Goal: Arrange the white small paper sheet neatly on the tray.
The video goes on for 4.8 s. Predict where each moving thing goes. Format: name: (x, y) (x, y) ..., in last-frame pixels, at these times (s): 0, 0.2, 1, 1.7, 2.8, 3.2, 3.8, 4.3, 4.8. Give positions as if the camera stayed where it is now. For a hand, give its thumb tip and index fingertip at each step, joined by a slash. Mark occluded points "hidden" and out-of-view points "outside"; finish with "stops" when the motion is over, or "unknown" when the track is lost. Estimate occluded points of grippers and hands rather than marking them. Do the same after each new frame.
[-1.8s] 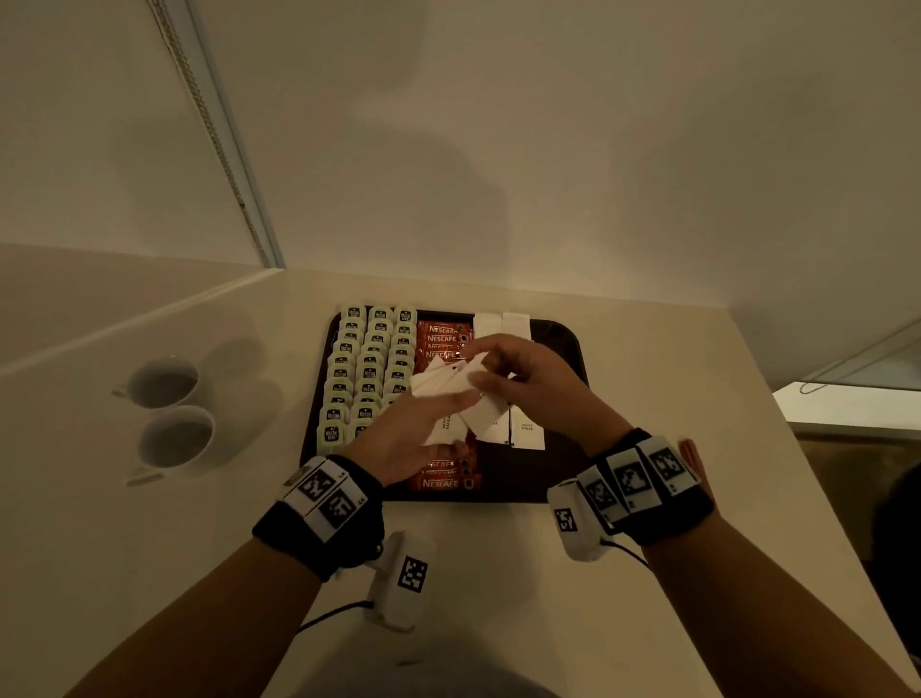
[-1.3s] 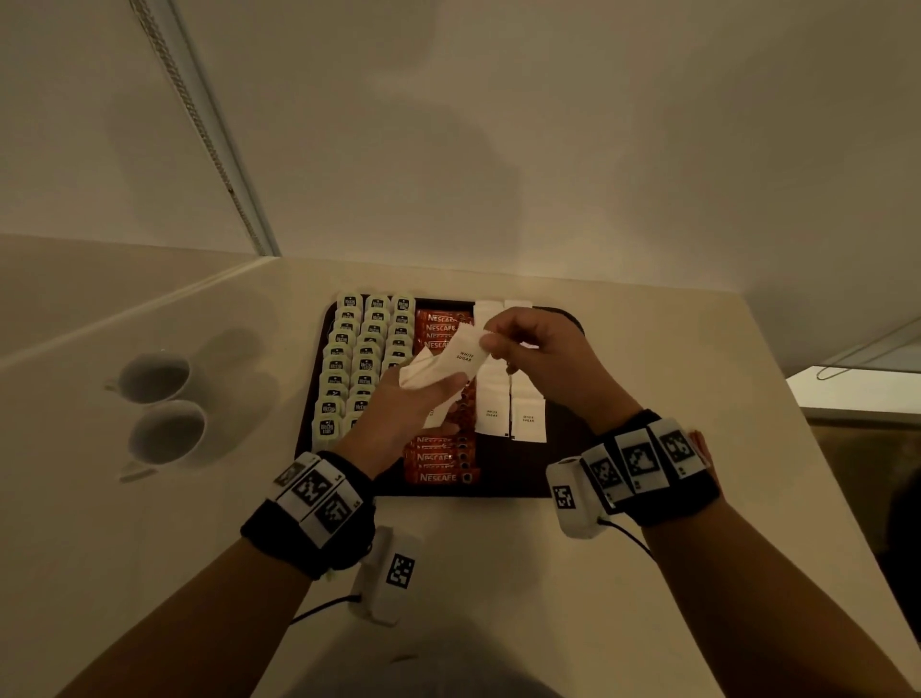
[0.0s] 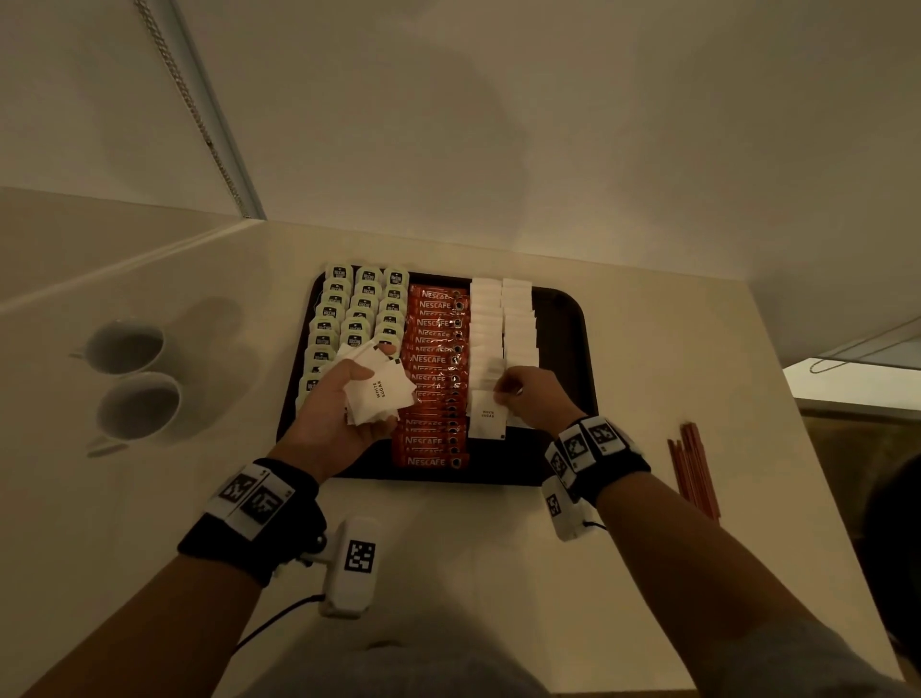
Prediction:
stack of white sugar packets: (376, 389) (376, 387) (403, 354) (407, 344) (394, 343) (384, 346) (379, 347) (384, 365) (383, 370)
white sugar packet: hidden hidden (434, 341) (450, 333) (529, 363) (525, 411) stops
left hand: (375, 372)/(392, 347) (375, 368)/(392, 345) (421, 334)/(424, 333) (408, 309)/(427, 302) (418, 337)/(400, 303) (409, 341)/(392, 308) (401, 343)/(388, 310) (405, 358)/(395, 329) (405, 361)/(395, 333)
right hand: (498, 394)/(497, 389) (497, 393)/(497, 387) (447, 331)/(457, 330) (472, 329)/(481, 329) (544, 346)/(542, 353) (536, 402)/(541, 399) (529, 400)/(549, 393) stops

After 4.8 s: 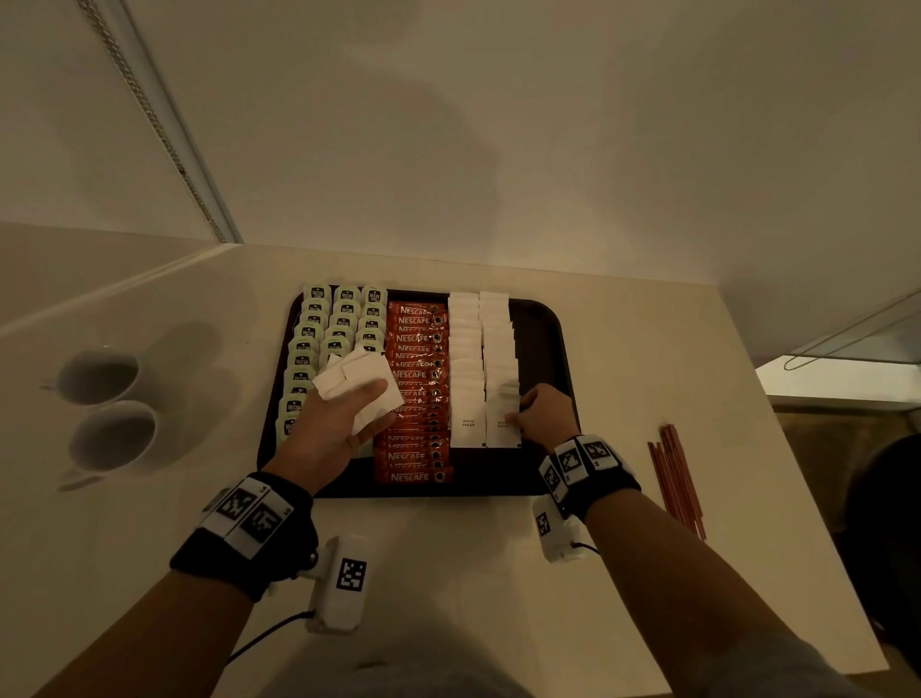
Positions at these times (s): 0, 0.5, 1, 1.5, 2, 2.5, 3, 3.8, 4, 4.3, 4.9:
stack of white sugar packets: (360, 387) (367, 390) (366, 353) (354, 353) (380, 369) (343, 382) (347, 387) (350, 356) (351, 358) (373, 369) (364, 379)
white sugar packet: hidden hidden (420, 354) (423, 374) (427, 364) (478, 436) (469, 433) stops
white sugar packet: hidden hidden hidden hidden hidden hidden hidden (396, 374) (392, 388) (412, 376) (509, 445)
left hand: (382, 377)/(371, 350) (381, 374)/(377, 357) (401, 350)/(393, 332) (401, 358)/(389, 334) (420, 385)/(407, 352) (338, 358)/(359, 345) (342, 364)/(364, 352) (390, 364)/(380, 334) (391, 359)/(380, 336) (414, 384)/(400, 356) (362, 361)/(379, 348)
right hand: (505, 415)/(524, 404) (512, 413)/(523, 402) (426, 346)/(422, 330) (436, 381)/(438, 367) (440, 339)/(441, 343) (487, 415)/(483, 412) (479, 413)/(478, 407) (428, 358)/(431, 360) (423, 384)/(419, 357) (441, 355)/(440, 346) (524, 420)/(520, 416)

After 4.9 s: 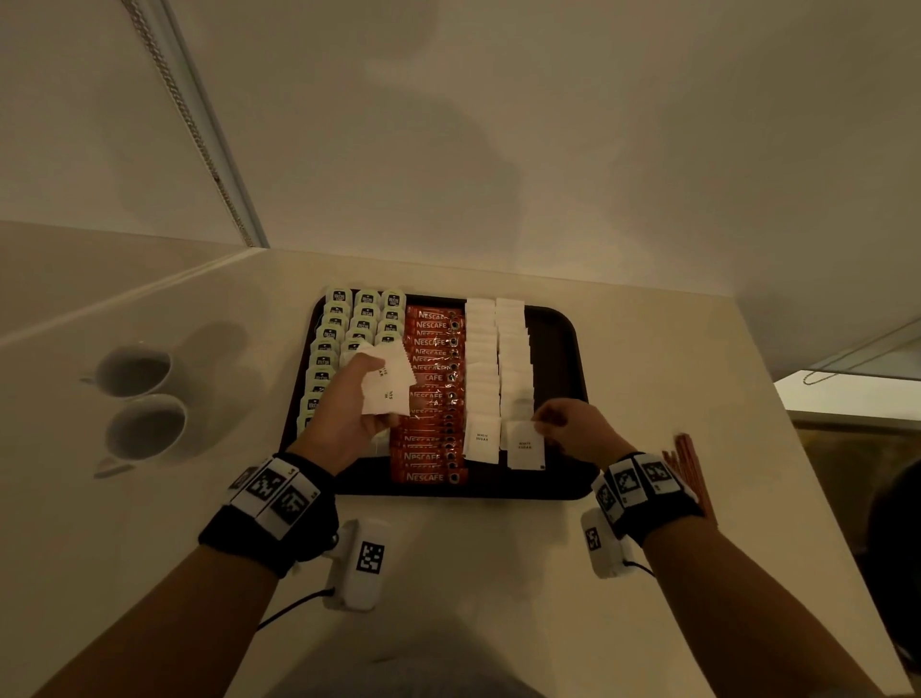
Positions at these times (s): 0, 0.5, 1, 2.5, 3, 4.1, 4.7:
stack of white sugar packets: (384, 379) (382, 380) (381, 380) (391, 354) (400, 372) (373, 372) (372, 354)
white sugar packet: hidden hidden hidden (438, 400) (451, 371) (485, 445) (484, 445)
left hand: (383, 361)/(399, 349) (382, 366)/(395, 351) (375, 363)/(398, 351) (431, 364)/(419, 344) (440, 390)/(427, 361) (366, 357)/(397, 349) (406, 357)/(406, 343)
right hand: (538, 425)/(535, 421) (524, 416)/(535, 406) (490, 462)/(486, 407) (453, 420)/(447, 387) (463, 363)/(464, 362) (500, 435)/(505, 431) (446, 356)/(436, 350)

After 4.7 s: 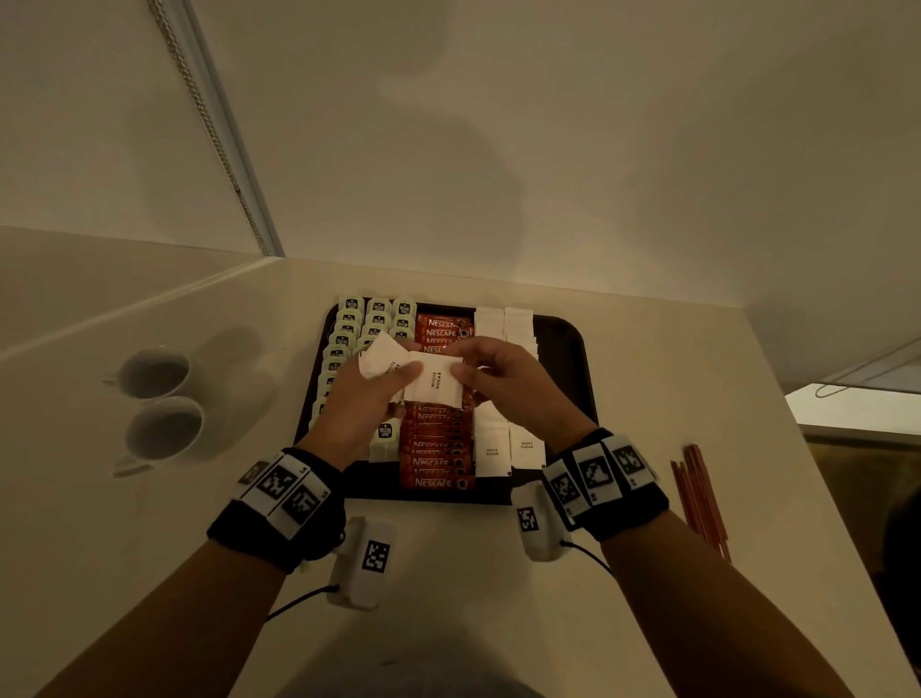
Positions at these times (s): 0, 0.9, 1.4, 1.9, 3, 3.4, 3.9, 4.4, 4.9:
stack of white sugar packets: (384, 360) (411, 377) (409, 383) (418, 382) hidden hidden hidden hidden hidden
white sugar packet: (435, 380) (519, 416) (531, 454) (530, 453) (532, 461) stops
white sugar packet: hidden hidden hidden hidden (485, 416) (502, 467) (491, 466) stops
white sugar packet: hidden hidden hidden hidden (408, 398) (380, 405) (416, 410) (454, 396) (453, 401)
left hand: (417, 363)/(418, 349) (414, 369)/(423, 363) (400, 372)/(418, 371) (415, 375)/(419, 369) (411, 390)/(417, 378) (380, 398)/(382, 383) (404, 413)/(396, 402) (456, 414)/(457, 392) (426, 387)/(425, 383)
right hand: (456, 363)/(446, 357) (532, 398)/(528, 396) (545, 440)/(547, 429) (538, 419)/(546, 413) (504, 398)/(502, 394) (517, 447)/(518, 443) (509, 444)/(511, 439) (463, 367)/(454, 372) (466, 412)/(468, 397)

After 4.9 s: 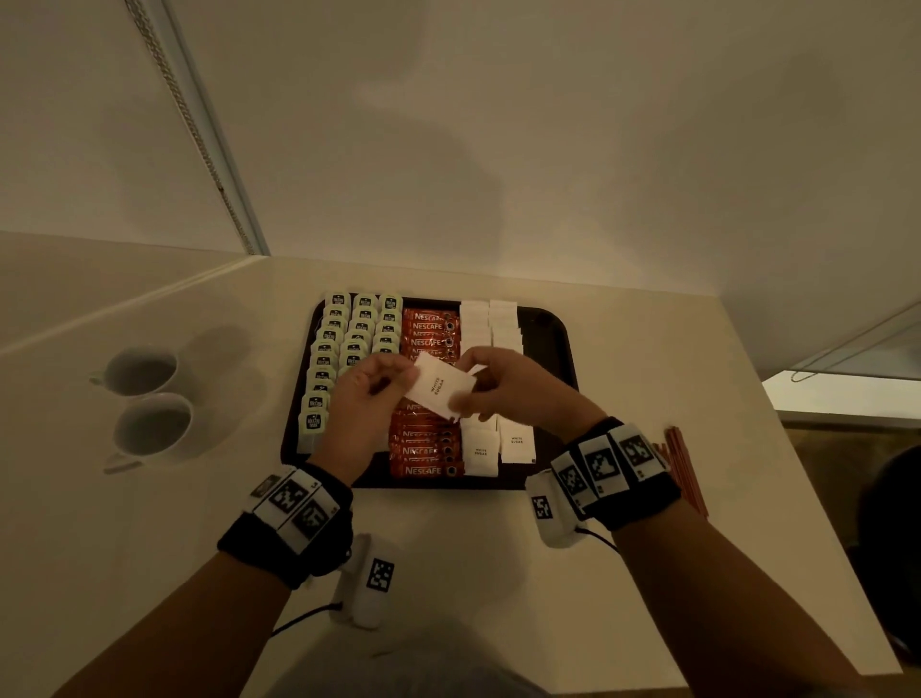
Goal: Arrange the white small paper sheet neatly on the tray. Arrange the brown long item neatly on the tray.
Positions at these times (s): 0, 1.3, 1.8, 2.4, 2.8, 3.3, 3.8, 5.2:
white sugar packet: (439, 386) (522, 455) stops
bunch of brown stir sticks: (684, 472) (684, 472) (684, 472) (684, 472) (684, 472) (684, 472) (672, 485) (622, 444)
left hand: (413, 374)/(412, 369) (239, 465)/(259, 458) (253, 472)/(274, 465) (247, 473)/(267, 468) (275, 468)/(295, 466) (365, 460)/(384, 461) (401, 468)/(419, 470) (610, 405)/(625, 428)
right hand: (452, 396)/(454, 383) (537, 435)/(533, 434) (513, 463)/(533, 426) (525, 379)/(531, 369) (595, 381)/(602, 366) (671, 479)/(702, 489) (664, 479)/(669, 490) (596, 437)/(576, 424)

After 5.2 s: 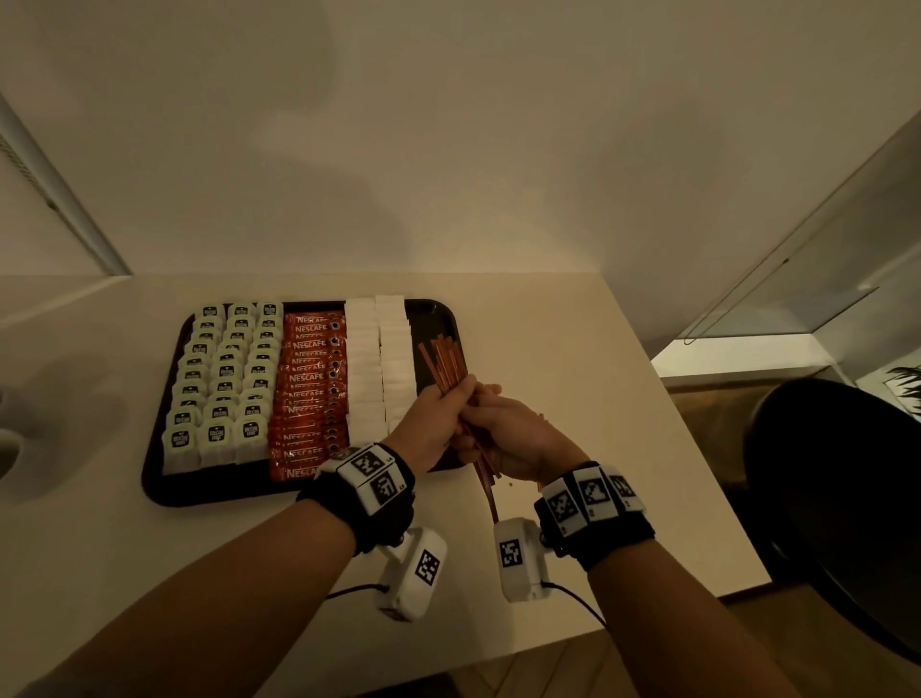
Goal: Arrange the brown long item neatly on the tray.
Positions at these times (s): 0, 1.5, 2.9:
bunch of brown stir sticks: (459, 403) (427, 335) (435, 340)
left hand: (469, 374)/(487, 394) (457, 315)/(453, 352) (452, 327)/(475, 358)
right hand: (456, 406)/(436, 397) (473, 352)/(442, 349) (448, 363)/(421, 364)

